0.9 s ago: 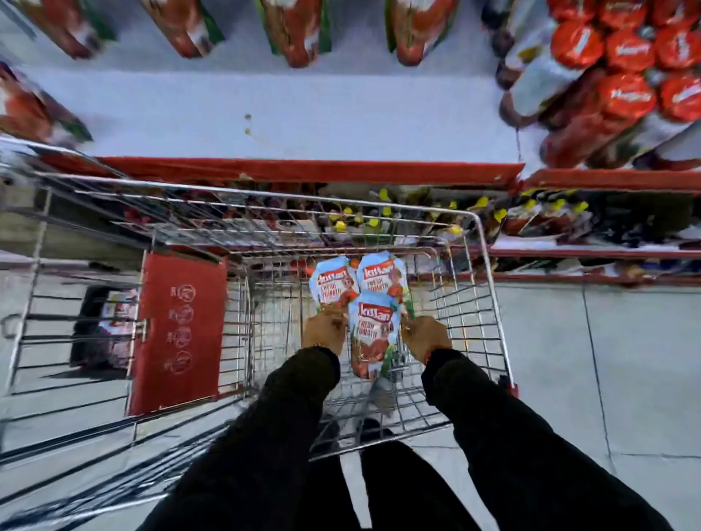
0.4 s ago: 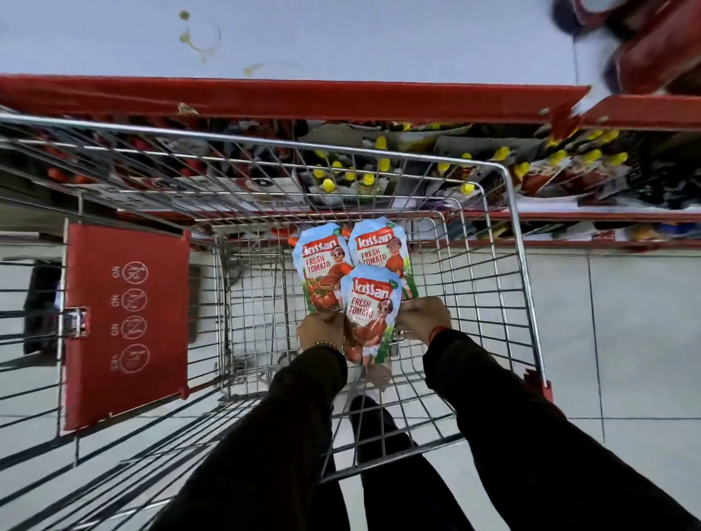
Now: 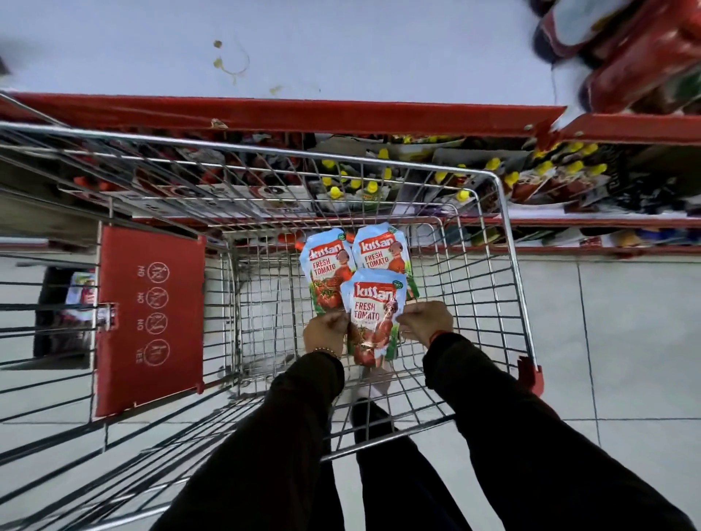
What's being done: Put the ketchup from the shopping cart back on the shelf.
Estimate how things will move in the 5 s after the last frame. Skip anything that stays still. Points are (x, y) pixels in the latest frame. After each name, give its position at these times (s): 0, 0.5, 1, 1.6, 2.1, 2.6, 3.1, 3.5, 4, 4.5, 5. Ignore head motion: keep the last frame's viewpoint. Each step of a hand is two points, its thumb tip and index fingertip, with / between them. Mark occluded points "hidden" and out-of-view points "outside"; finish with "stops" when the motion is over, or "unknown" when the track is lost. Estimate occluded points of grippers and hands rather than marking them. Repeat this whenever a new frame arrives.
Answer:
Kissan ketchup pouch: (373, 315) (313, 257) (109, 25) (115, 31) (80, 32) stops
Kissan ketchup pouch: (328, 268) (328, 268) (328, 268) (328, 268) (328, 268) (328, 268) (328, 272) (325, 259) (315, 166) (285, 22) (288, 39)
left hand: (344, 318)/(346, 319) (252, 258)/(259, 255) outside outside (109, 145)/(113, 134) (293, 273)/(295, 271) (305, 284)/(311, 283) (292, 268)/(295, 271) (243, 172)/(247, 164) outside (199, 19)/(201, 12)
right hand: (396, 322)/(397, 321) (345, 267)/(347, 261) outside (118, 2)/outside (222, 147)/(220, 133) (356, 272)/(351, 273) (357, 272)/(355, 273) (355, 263)/(355, 263) (359, 182)/(363, 172) (330, 8)/(335, 8) (327, 33)/(332, 19)

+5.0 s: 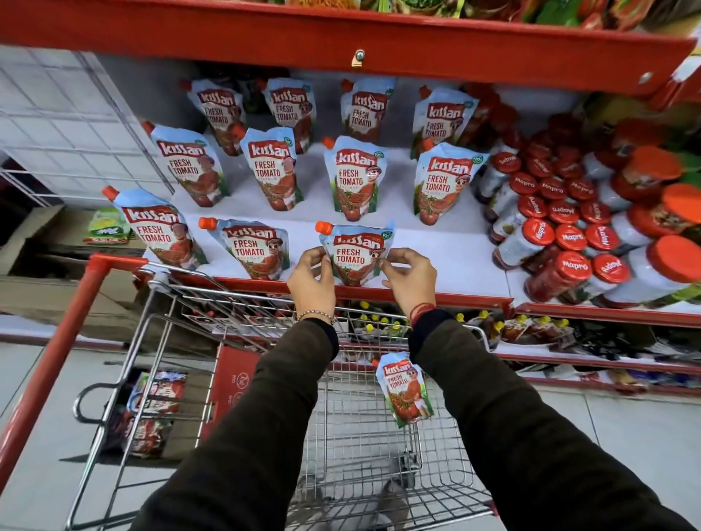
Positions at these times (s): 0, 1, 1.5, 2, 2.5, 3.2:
Kissan ketchup pouch: (356, 253) (341, 249) stops
Kissan ketchup pouch: (403, 389) (406, 384) (404, 385) (412, 369) (456, 305) (464, 258)
left hand: (323, 258)/(321, 252) (382, 391)/(383, 395) (388, 396)/(392, 398) (384, 377)/(380, 376) (417, 304)/(415, 300) (430, 252)/(424, 252)
right hand: (381, 263)/(384, 258) (429, 382)/(429, 380) (428, 385)/(426, 386) (439, 375)/(436, 373) (480, 310)/(479, 306) (485, 267)/(483, 264)

